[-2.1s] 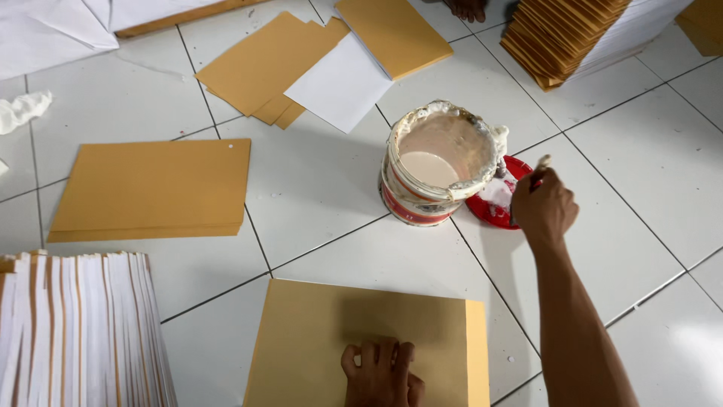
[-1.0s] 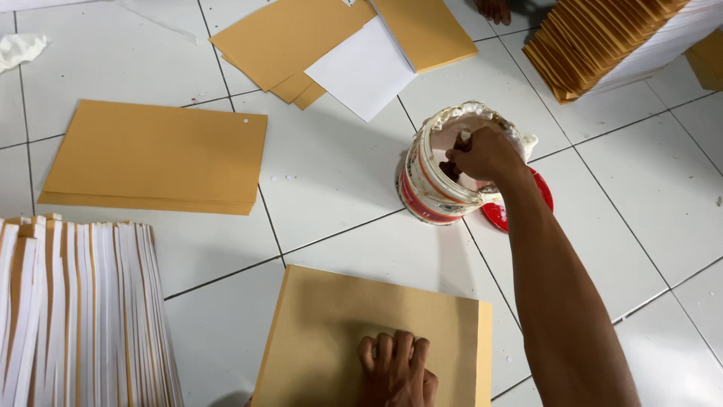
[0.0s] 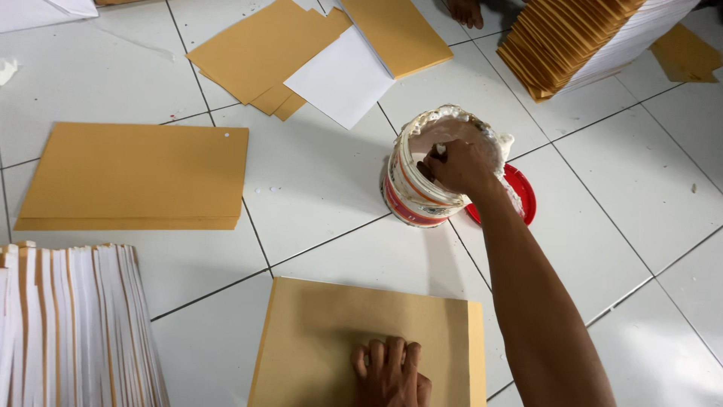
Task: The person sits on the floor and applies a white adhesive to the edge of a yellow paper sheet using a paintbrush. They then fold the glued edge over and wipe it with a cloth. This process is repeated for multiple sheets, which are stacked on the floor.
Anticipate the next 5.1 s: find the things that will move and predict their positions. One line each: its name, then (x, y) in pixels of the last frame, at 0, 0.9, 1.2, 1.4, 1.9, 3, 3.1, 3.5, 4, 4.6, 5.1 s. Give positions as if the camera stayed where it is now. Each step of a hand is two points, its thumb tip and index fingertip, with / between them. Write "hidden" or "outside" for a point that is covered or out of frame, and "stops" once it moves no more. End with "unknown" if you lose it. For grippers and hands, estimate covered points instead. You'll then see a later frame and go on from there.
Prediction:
paintbrush with brown handle: (435, 158) (555, 133) (500, 218) (505, 205) (533, 194) (514, 321) (536, 317) (509, 322) (517, 348) (542, 351) outside
right hand: (426, 161)/(443, 175) (565, 126)/(560, 134) (511, 246)/(493, 222) (526, 230)/(502, 209) (546, 198)/(536, 192) (544, 324)/(528, 327) (565, 322)/(544, 325) (544, 326)/(528, 329) (544, 353)/(529, 356) (566, 360)/(550, 359) outside

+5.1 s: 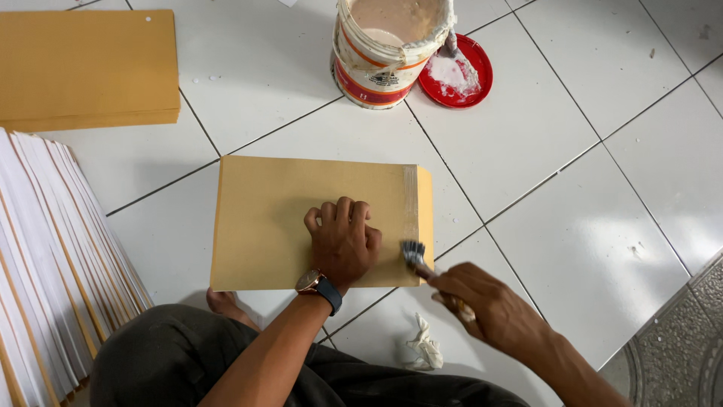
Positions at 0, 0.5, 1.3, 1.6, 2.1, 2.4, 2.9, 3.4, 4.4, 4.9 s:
paintbrush with brown handle: (435, 279) (426, 228) (442, 139) (426, 298) (416, 222) (448, 270) (465, 98) stops
left hand: (360, 229)/(364, 219) (365, 229)/(365, 221) (364, 231)/(364, 220) (358, 229)/(364, 220) (359, 230)/(360, 222) (356, 229)/(361, 220) (362, 227)/(363, 220) (363, 226)/(367, 225) (398, 224)/(386, 230) (410, 237)/(390, 240)
right hand: (437, 302)/(427, 283) (432, 248)/(421, 238) (437, 138)/(433, 128) (426, 313)/(413, 298) (422, 238)/(410, 228) (448, 269)/(437, 265) (464, 132)/(464, 140) (439, 297)/(435, 287) (417, 274)/(419, 258) (408, 274)/(411, 256)

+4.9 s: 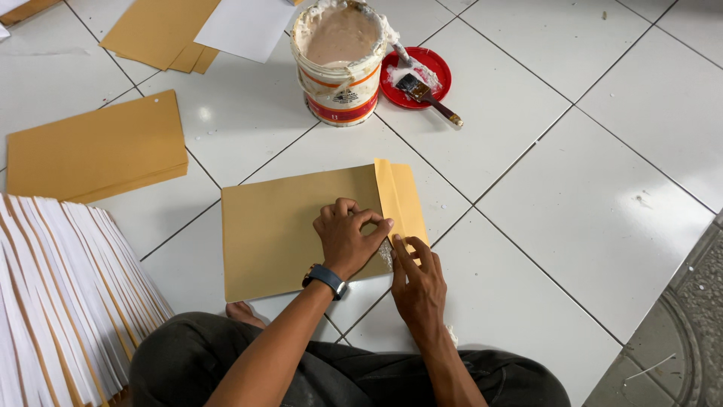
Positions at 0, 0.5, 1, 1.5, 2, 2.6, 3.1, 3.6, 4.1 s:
small white wiping cloth: (452, 336) (431, 318) (409, 225) (410, 226) (419, 254) (410, 224) (394, 182) (412, 232) (386, 186)
right hand: (395, 255)/(394, 238) (427, 336)/(432, 311) (412, 218)/(413, 213) (394, 215)/(405, 215) (402, 243)/(404, 244) (392, 216)/(404, 218) (378, 175)/(386, 172) (391, 230)/(395, 227) (362, 185)/(372, 181)

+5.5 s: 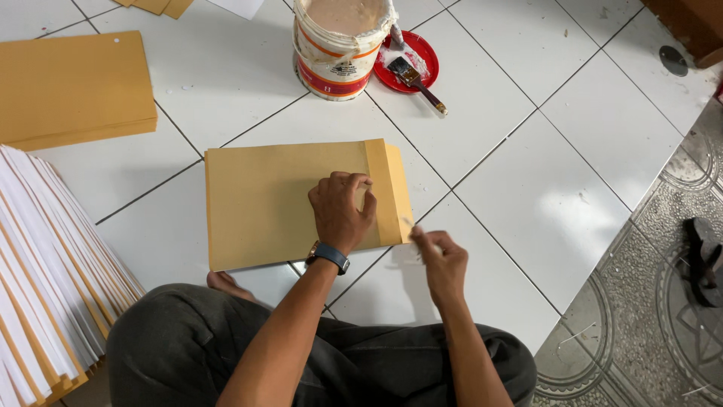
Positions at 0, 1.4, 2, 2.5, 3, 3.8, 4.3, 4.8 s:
small white wiping cloth: (413, 232) (395, 207) (398, 225) (385, 163) (385, 166) (387, 282) (380, 303) (380, 303)
left hand: (366, 195)/(367, 186) (371, 194)/(376, 178) (371, 195)/(375, 176) (370, 194)/(374, 178) (372, 196)/(376, 178) (364, 202)/(372, 182) (361, 272)/(355, 218) (338, 240)/(349, 212)
right hand: (411, 229)/(413, 240) (392, 203)/(401, 204) (395, 221)/(401, 226) (382, 159)/(388, 162) (383, 157)/(390, 160) (392, 275)/(388, 284) (387, 232)/(394, 226) (401, 215)/(401, 203)

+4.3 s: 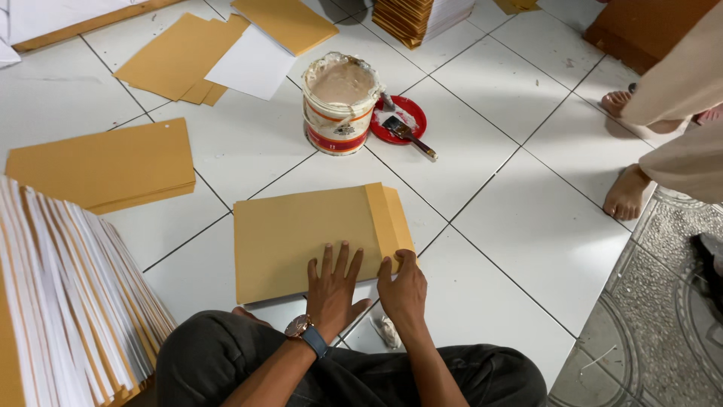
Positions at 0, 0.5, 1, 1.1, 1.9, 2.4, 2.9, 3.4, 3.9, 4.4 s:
small white wiping cloth: (387, 331) (387, 331) (384, 330) (388, 320) (382, 219) (354, 204) (331, 187) (393, 228) (386, 223) (417, 330)
yellow paper envelope sheet: (314, 241) (318, 239) (329, 187) (323, 227) (321, 271) stops
left hand: (370, 301)/(360, 250) (347, 271)/(355, 245) (304, 151)/(323, 128) (312, 176)/(300, 148) (335, 234)/(329, 212) (339, 233)/(331, 209) (340, 233)/(329, 208) (343, 228)/(332, 210) (360, 223)/(332, 210) (352, 229)/(331, 214)
right hand: (389, 259)/(396, 255) (399, 243)/(398, 233) (389, 339)/(378, 326) (389, 330)/(386, 317) (385, 221)/(384, 213) (352, 198)/(355, 196) (329, 184)/(332, 181) (393, 221)/(394, 220) (385, 217)/(387, 215) (412, 312)/(414, 315)

